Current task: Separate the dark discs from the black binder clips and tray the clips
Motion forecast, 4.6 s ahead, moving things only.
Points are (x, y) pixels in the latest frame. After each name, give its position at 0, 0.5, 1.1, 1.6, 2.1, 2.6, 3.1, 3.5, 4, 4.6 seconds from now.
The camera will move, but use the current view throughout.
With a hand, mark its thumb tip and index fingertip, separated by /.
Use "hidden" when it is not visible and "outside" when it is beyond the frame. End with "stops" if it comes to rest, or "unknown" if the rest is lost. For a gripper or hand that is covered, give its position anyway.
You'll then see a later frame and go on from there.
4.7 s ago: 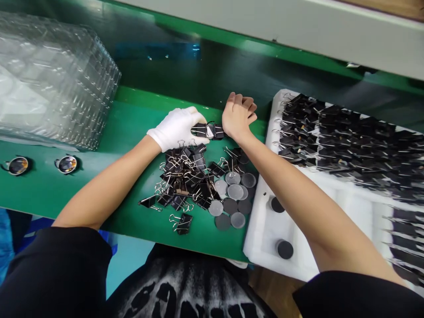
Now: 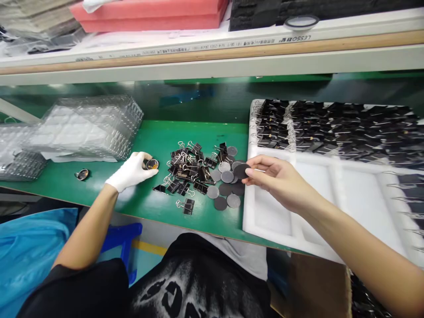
round watch case: (151, 164) (157, 139) (207, 119) (182, 126) (184, 135) (188, 135) (191, 136) (197, 136) (195, 135) (192, 135)
dark round disc: (242, 171) (236, 169) (200, 139) (186, 127) (188, 135) (192, 136) (196, 137) (201, 137) (198, 136) (195, 136)
black binder clip: (223, 147) (223, 147) (222, 146) (222, 145) (211, 130) (204, 137) (208, 139) (211, 138) (204, 135) (189, 132)
left hand: (156, 170)/(151, 161) (168, 137)/(171, 138) (226, 116)/(228, 122) (191, 132)/(189, 128) (189, 144)/(194, 132) (194, 142)/(193, 132) (197, 143)/(195, 134) (203, 144)/(200, 135) (202, 140)/(195, 134) (186, 135)/(193, 126)
right hand: (244, 171)/(246, 169) (236, 170)/(241, 167) (227, 145)/(212, 140) (215, 150)/(219, 144) (212, 131)/(217, 124) (202, 129)/(214, 128) (203, 109)/(208, 112) (212, 111)/(213, 113) (205, 101)/(209, 112) (218, 130)/(221, 137)

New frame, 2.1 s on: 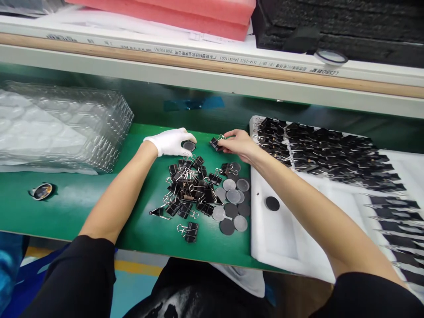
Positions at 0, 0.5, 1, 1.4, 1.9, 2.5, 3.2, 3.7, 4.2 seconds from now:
round watch case: (188, 147) (191, 147) (194, 147) (200, 148) (199, 147) (197, 148) (202, 146) (208, 147) (210, 139)
dark round disc: (188, 145) (192, 146) (196, 148) (202, 148) (199, 147) (196, 147) (203, 146) (208, 148) (208, 138)
black binder clip: (215, 143) (207, 150) (209, 150) (212, 150) (207, 147) (191, 142) (195, 145) (201, 147) (203, 139)
black binder clip: hidden hidden hidden hidden hidden (222, 145) (214, 150) (215, 150) (214, 140)
left hand: (190, 155)/(195, 143) (195, 154)/(193, 142) (198, 154)/(194, 144) (204, 156)/(200, 145) (204, 153)/(195, 145) (187, 145)/(193, 135) (196, 153)/(196, 143) (202, 153)/(204, 143) (202, 132)/(196, 139)
right hand: (217, 144)/(221, 136) (206, 141)/(216, 140) (207, 119)/(210, 122) (215, 122)/(215, 124) (212, 112)/(212, 123) (224, 144)/(227, 152) (211, 119)/(214, 125) (220, 120)/(217, 125) (209, 116)/(205, 124)

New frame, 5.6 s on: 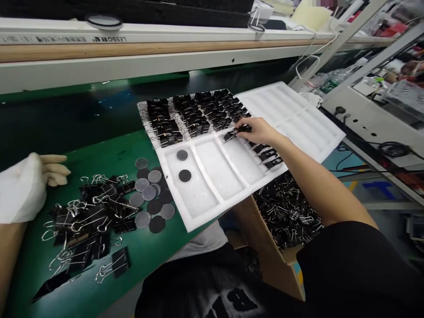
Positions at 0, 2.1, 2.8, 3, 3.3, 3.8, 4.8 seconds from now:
round watch case: hidden (18, 242) (76, 174) (77, 169) (86, 170) (89, 170) (94, 173)
dark round disc: (185, 176) (188, 182) (116, 155) (90, 151) (90, 164) (91, 167) (96, 171)
right hand: (236, 134)/(232, 130) (191, 188)/(180, 181) (110, 157)/(110, 156) (85, 155)/(85, 152) (80, 171)/(87, 163) (86, 182)/(89, 176) (101, 151)/(110, 151)

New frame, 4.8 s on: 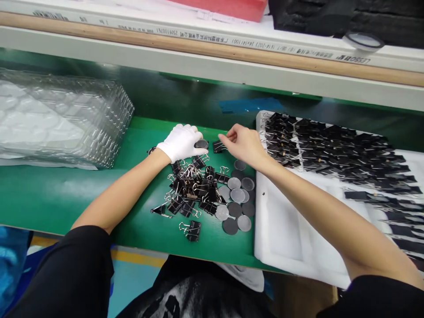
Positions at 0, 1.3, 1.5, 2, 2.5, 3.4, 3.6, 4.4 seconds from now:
round watch case: (201, 146) (210, 147) (209, 148) (208, 151) (213, 145) (220, 148) (222, 139) (255, 165)
dark round disc: (201, 144) (210, 146) (209, 147) (208, 150) (213, 144) (220, 147) (222, 138) (255, 164)
black binder clip: (218, 147) (219, 147) (214, 145) (201, 146) (204, 141) (212, 146) (216, 139) (249, 162)
black binder clip: hidden hidden hidden (228, 146) (226, 148) (227, 148) (228, 140) (265, 168)
left hand: (204, 151)/(197, 140) (215, 153)/(205, 143) (213, 149)/(203, 138) (204, 143)/(205, 136) (208, 150)/(204, 139) (214, 154)/(211, 143) (218, 138)/(212, 142) (229, 130)/(221, 143)
right hand: (222, 133)/(226, 136) (226, 111)/(222, 117) (216, 149)/(219, 149) (232, 141)/(232, 142) (220, 114)/(224, 118) (234, 112)/(230, 119) (240, 101)/(226, 115) (273, 171)/(267, 159)

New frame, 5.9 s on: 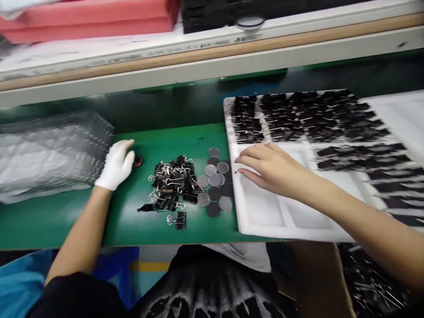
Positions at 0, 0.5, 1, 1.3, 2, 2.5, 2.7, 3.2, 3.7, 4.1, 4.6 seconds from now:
round watch case: (138, 161) (152, 152) (180, 145) (180, 144) (182, 145) (180, 144) (180, 145) (185, 146) (188, 146) (190, 146) (181, 144)
dark round disc: (214, 152) (213, 156) (203, 144) (188, 147) (184, 144) (182, 142) (183, 144) (188, 146) (191, 146) (193, 146) (183, 143)
black binder clip: hidden hidden hidden hidden (179, 160) (195, 145) (195, 145) (199, 145) (200, 145) (199, 145) (191, 144)
left hand: (136, 153)/(134, 141) (160, 156)/(155, 140) (184, 155)/(179, 130) (180, 152)/(182, 135) (179, 142)/(178, 132) (183, 149)/(181, 139) (182, 150)/(182, 140) (187, 152)/(187, 142) (190, 152)/(190, 143) (193, 152)/(192, 145) (187, 147)/(181, 138)
right hand: (242, 169)/(237, 167) (220, 158)/(218, 158) (201, 150)/(197, 145) (186, 147)/(187, 140) (181, 154)/(188, 157) (190, 128)/(197, 131) (184, 112)/(192, 115) (196, 116)/(197, 115) (198, 117)/(199, 115) (197, 115)/(199, 116) (184, 148)/(178, 146)

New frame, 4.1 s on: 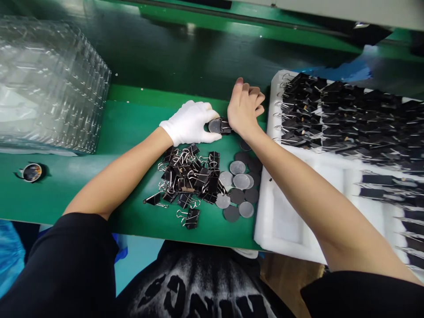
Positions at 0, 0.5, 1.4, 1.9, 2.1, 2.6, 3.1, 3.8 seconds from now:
round watch case: (215, 126) (205, 121) (210, 123) (211, 122) (212, 123) (217, 124) (229, 109) (287, 163)
dark round disc: (215, 125) (205, 120) (210, 122) (211, 121) (212, 122) (217, 123) (230, 107) (288, 162)
black binder clip: (225, 127) (217, 124) (200, 118) (200, 118) (201, 118) (208, 120) (216, 114) (278, 159)
black binder clip: hidden hidden (224, 124) (223, 126) (226, 125) (227, 126) (244, 106) (298, 167)
left hand: (218, 136)/(215, 125) (214, 128)/(204, 112) (201, 128)/(201, 113) (201, 127)/(197, 117) (203, 127)/(201, 116) (209, 128)/(210, 116) (226, 89)/(206, 126) (230, 107)/(234, 118)
right hand: (238, 82)/(234, 86) (215, 131)/(205, 125) (229, 118)/(236, 130) (227, 81)/(231, 83) (237, 85)/(234, 84) (237, 83)/(233, 87) (235, 105)/(236, 108) (308, 169)/(302, 154)

